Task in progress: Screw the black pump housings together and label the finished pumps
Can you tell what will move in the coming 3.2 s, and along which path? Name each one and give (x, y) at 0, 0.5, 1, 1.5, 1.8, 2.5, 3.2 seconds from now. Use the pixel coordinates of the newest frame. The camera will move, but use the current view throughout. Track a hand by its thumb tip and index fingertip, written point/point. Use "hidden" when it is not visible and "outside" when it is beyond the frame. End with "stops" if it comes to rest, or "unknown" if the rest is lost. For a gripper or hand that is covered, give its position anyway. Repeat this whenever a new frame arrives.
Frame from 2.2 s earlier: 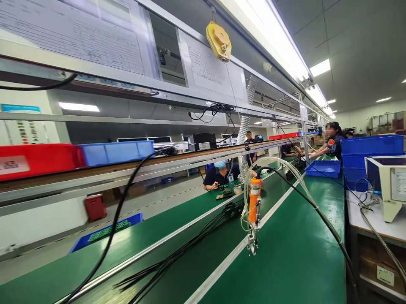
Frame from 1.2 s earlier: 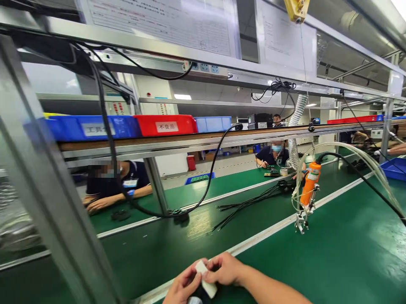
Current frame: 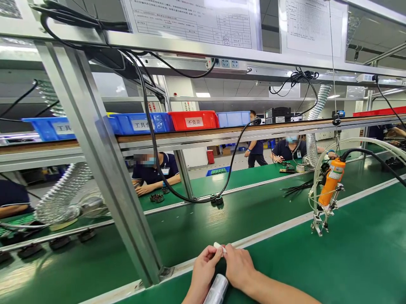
white backing paper strip: (220, 248) (223, 250) (221, 250) (225, 255) (224, 251) (226, 253) (227, 254)
left hand: (224, 247)/(218, 255) (219, 245)/(220, 245) (219, 245)/(219, 249) (227, 252)/(228, 261) (221, 250)/(224, 255) (224, 252)/(226, 262) (226, 253)/(227, 262)
right hand: (227, 254)/(224, 254) (227, 255)/(225, 254) (226, 255)/(228, 255) (227, 259)/(231, 256) (230, 251)/(232, 252) (229, 256)/(233, 255) (229, 255)/(234, 257)

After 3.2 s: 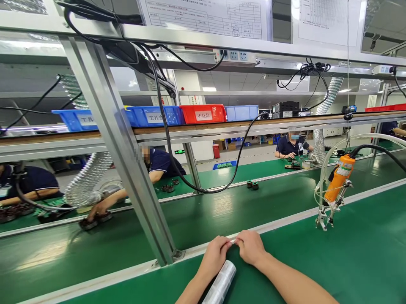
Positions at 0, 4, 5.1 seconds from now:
orange electric screwdriver: (338, 182) hidden (282, 191)
white backing paper strip: (233, 241) (311, 200) (311, 200)
roll of silver labels: (220, 284) (201, 274) (206, 287)
left hand: (232, 241)/(233, 249) (192, 274)/(195, 268) (200, 287)/(202, 266)

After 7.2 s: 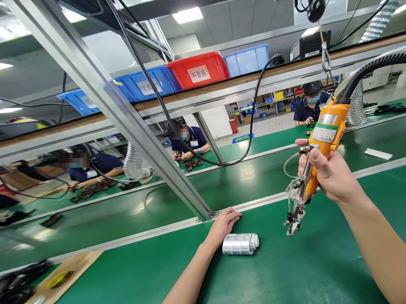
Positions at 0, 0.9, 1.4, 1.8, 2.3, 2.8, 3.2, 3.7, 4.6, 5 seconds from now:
orange electric screwdriver: (320, 154) (319, 153) (318, 155) (316, 154) (314, 156) (313, 155) (312, 156) stops
right hand: (308, 150)/(299, 143) (306, 151)/(298, 143) (306, 152)/(297, 145) (304, 153)/(297, 144) (299, 158)/(291, 149) (298, 157)/(292, 147) (297, 159)/(290, 149) stops

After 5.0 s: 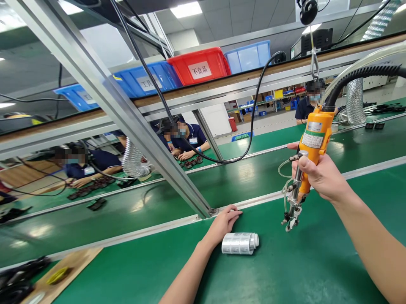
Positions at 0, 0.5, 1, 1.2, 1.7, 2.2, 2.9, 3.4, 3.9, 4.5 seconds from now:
right hand: (296, 158)/(290, 148) (294, 161)/(290, 148) (293, 161)/(289, 148) (294, 161)/(288, 150) (293, 161)/(286, 150) (291, 162)/(285, 151) (288, 164)/(284, 151) stops

